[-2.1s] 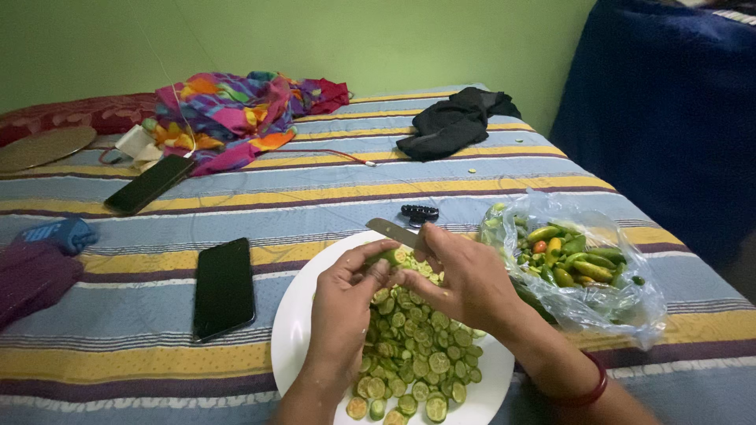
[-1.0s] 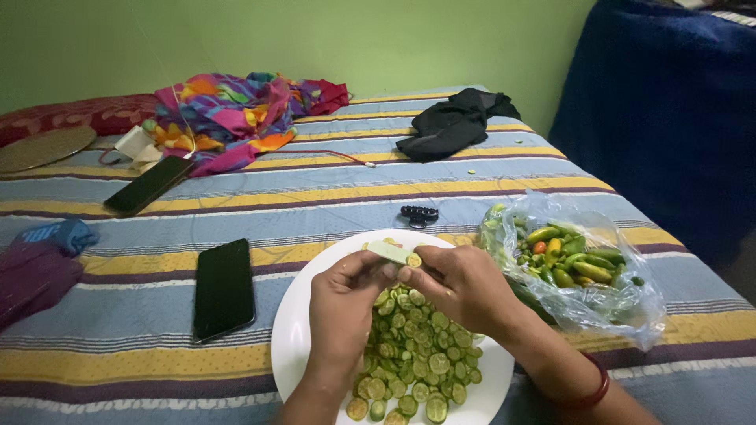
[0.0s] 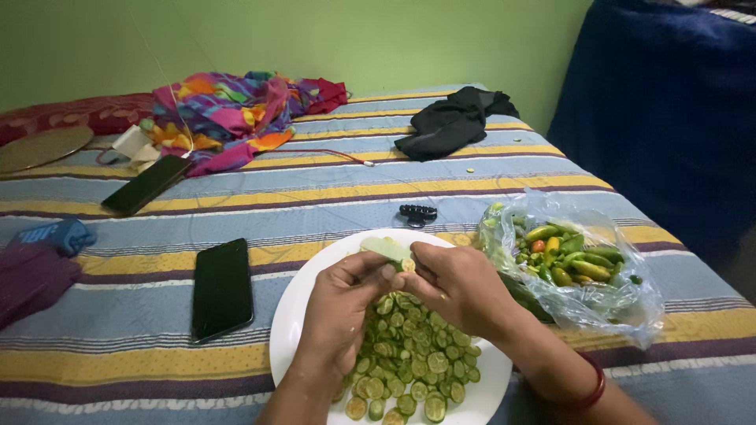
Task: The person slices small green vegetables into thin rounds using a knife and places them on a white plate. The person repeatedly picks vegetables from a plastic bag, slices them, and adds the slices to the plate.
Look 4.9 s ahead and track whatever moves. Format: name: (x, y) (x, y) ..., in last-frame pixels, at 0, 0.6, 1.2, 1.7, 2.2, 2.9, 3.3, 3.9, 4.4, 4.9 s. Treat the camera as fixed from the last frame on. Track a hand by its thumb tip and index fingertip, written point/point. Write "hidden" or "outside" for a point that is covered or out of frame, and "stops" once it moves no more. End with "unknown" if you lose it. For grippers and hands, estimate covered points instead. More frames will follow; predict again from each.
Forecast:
small kitchen knife: (400, 254) (403, 243) (400, 253) (389, 270) (409, 238) (398, 259) (398, 261) (400, 256) (395, 260) (399, 246)
small green gourd with orange flesh: (396, 270) (394, 265) (395, 266) (363, 269) (393, 263) (404, 273) (394, 270) (404, 275) (397, 269) (395, 264)
left hand: (391, 269)/(399, 263) (388, 268)/(399, 254) (389, 269)/(392, 258) (361, 256)/(367, 244) (379, 263)/(392, 255) (391, 270)/(399, 271) (387, 270)/(390, 258) (389, 274)/(397, 267) (392, 272)/(394, 271) (380, 262)/(392, 256)

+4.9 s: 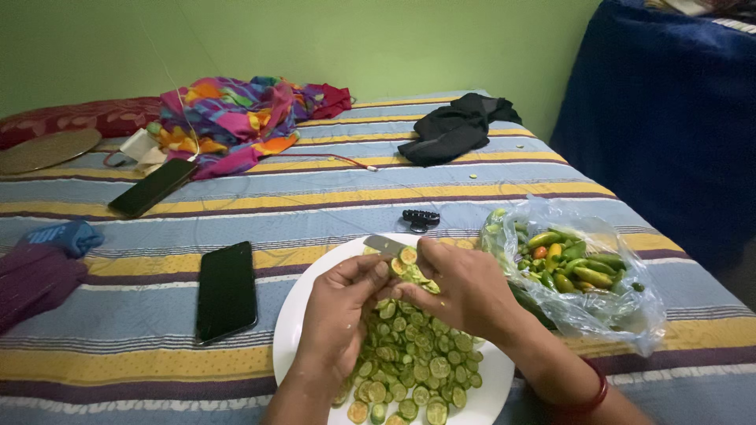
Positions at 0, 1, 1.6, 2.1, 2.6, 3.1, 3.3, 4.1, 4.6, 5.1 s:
small kitchen knife: (402, 250) (396, 266) (400, 264) (397, 256) (398, 268) (396, 272) (395, 272) (405, 252) (401, 262) (396, 270)
left hand: (383, 267)/(395, 260) (378, 271)/(386, 265) (390, 277)/(396, 273) (387, 276)/(392, 269) (388, 281)/(395, 279) (392, 279)/(398, 273) (377, 273)/(386, 259) (386, 270)/(393, 264) (393, 278)/(401, 270) (383, 274)/(390, 264)
right hand: (398, 290)/(431, 271) (403, 287)/(428, 280) (400, 291)/(433, 283) (396, 295)/(429, 280) (396, 291)/(433, 289) (398, 288)/(430, 289) (398, 290)/(429, 288) (400, 289)/(428, 269) (401, 293)/(431, 281) (403, 286)/(429, 284)

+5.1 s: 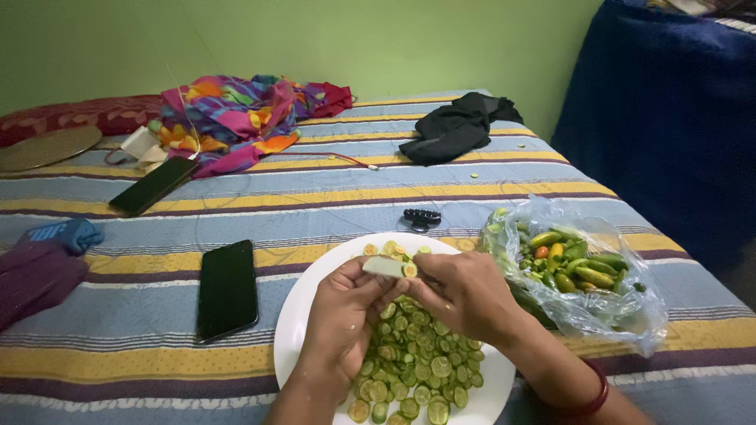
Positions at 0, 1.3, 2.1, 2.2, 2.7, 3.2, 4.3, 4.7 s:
small kitchen knife: (398, 269) (396, 264) (396, 271) (400, 257) (407, 251) (421, 251) (563, 229) (557, 232)
small green gourd with orange flesh: (402, 276) (407, 282) (400, 276) (392, 269) (387, 264) hidden hidden hidden
left hand: (385, 273)/(392, 263) (395, 277)/(402, 278) (393, 281)/(396, 267) (384, 271)/(392, 265) (377, 264)/(382, 258) (390, 267)/(398, 265) (411, 292)/(411, 290) (409, 288)/(409, 285)
right hand: (405, 286)/(431, 284) (401, 296)/(431, 280) (400, 289)/(432, 283) (403, 286)/(430, 273) (414, 266)/(419, 251) (429, 254)/(428, 243) (563, 244)/(570, 240) (564, 251)/(576, 252)

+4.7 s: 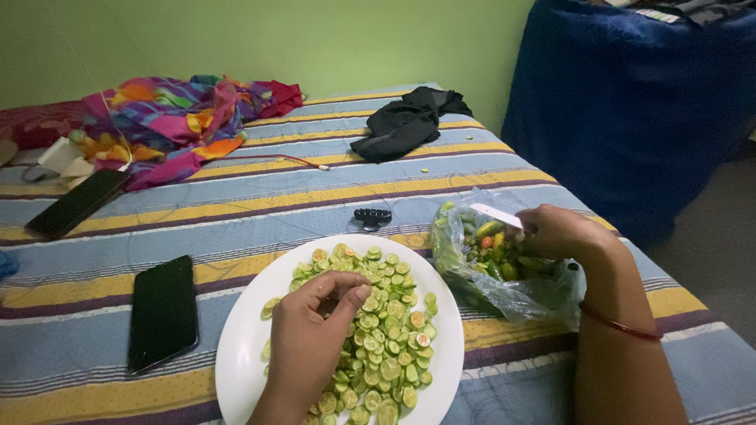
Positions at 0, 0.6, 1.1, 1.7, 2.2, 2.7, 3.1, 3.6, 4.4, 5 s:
small kitchen knife: (510, 220) (515, 155) (381, 231) (364, 256) (364, 260) (507, 179) (441, 185) (366, 256) (362, 254) (354, 266)
small green gourd with pale flesh: hidden (480, 196) (363, 266) (356, 271) (359, 275) (331, 269) (338, 267) (363, 277) (363, 275) (342, 277)
left hand: (365, 289)/(366, 286) (352, 279)/(359, 273) (363, 282)/(361, 244) (350, 278)/(358, 258) (347, 272)/(362, 265) (324, 265)/(338, 260) (329, 265)/(341, 254) (346, 274)/(366, 268) (349, 275)/(363, 264) (348, 277)/(353, 261)
right hand: (518, 238)/(529, 237) (495, 185)/(488, 178) (371, 272)/(368, 254) (366, 281)/(387, 269) (367, 275)/(378, 269) (515, 187)/(521, 200) (434, 208)/(446, 216) (363, 296)/(395, 272) (356, 298)/(388, 268) (356, 284)/(377, 279)

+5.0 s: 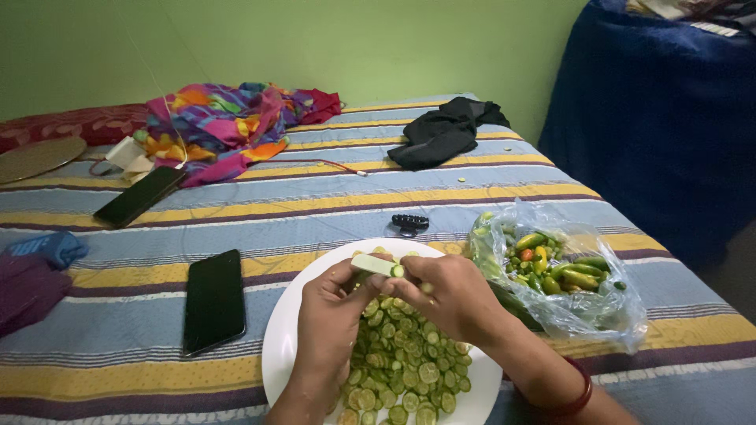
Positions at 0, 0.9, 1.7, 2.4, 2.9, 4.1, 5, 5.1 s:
small kitchen knife: (387, 268) (392, 253) (394, 256) (392, 252) (387, 269) (384, 262) (396, 256) (395, 258)
small green gourd with pale flesh: (376, 277) (392, 273) (392, 273) (394, 274) (386, 276) (389, 274) stops
right hand: (389, 285)/(408, 282) (390, 287)/(420, 276) (388, 289)/(414, 274) (387, 288)/(416, 272) (388, 290)/(414, 286) (388, 288)/(417, 286) (387, 291)/(422, 281) (386, 292)/(424, 285)

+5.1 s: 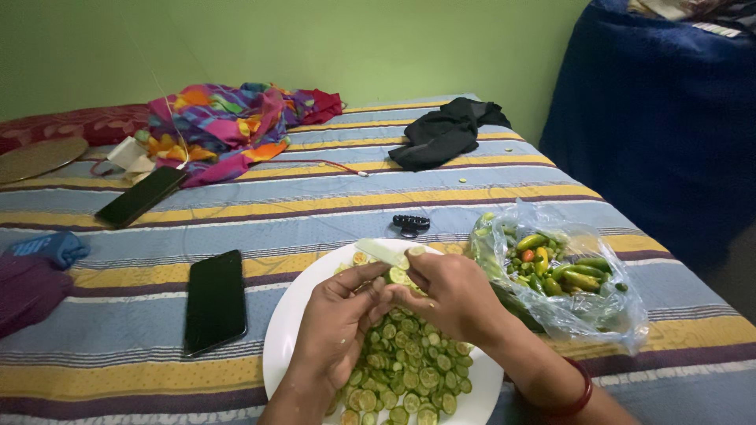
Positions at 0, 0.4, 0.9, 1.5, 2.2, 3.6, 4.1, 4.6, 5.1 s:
small kitchen knife: (397, 259) (382, 271) (385, 276) (388, 265) (390, 257) (388, 257) (391, 256) (388, 265) (383, 272)

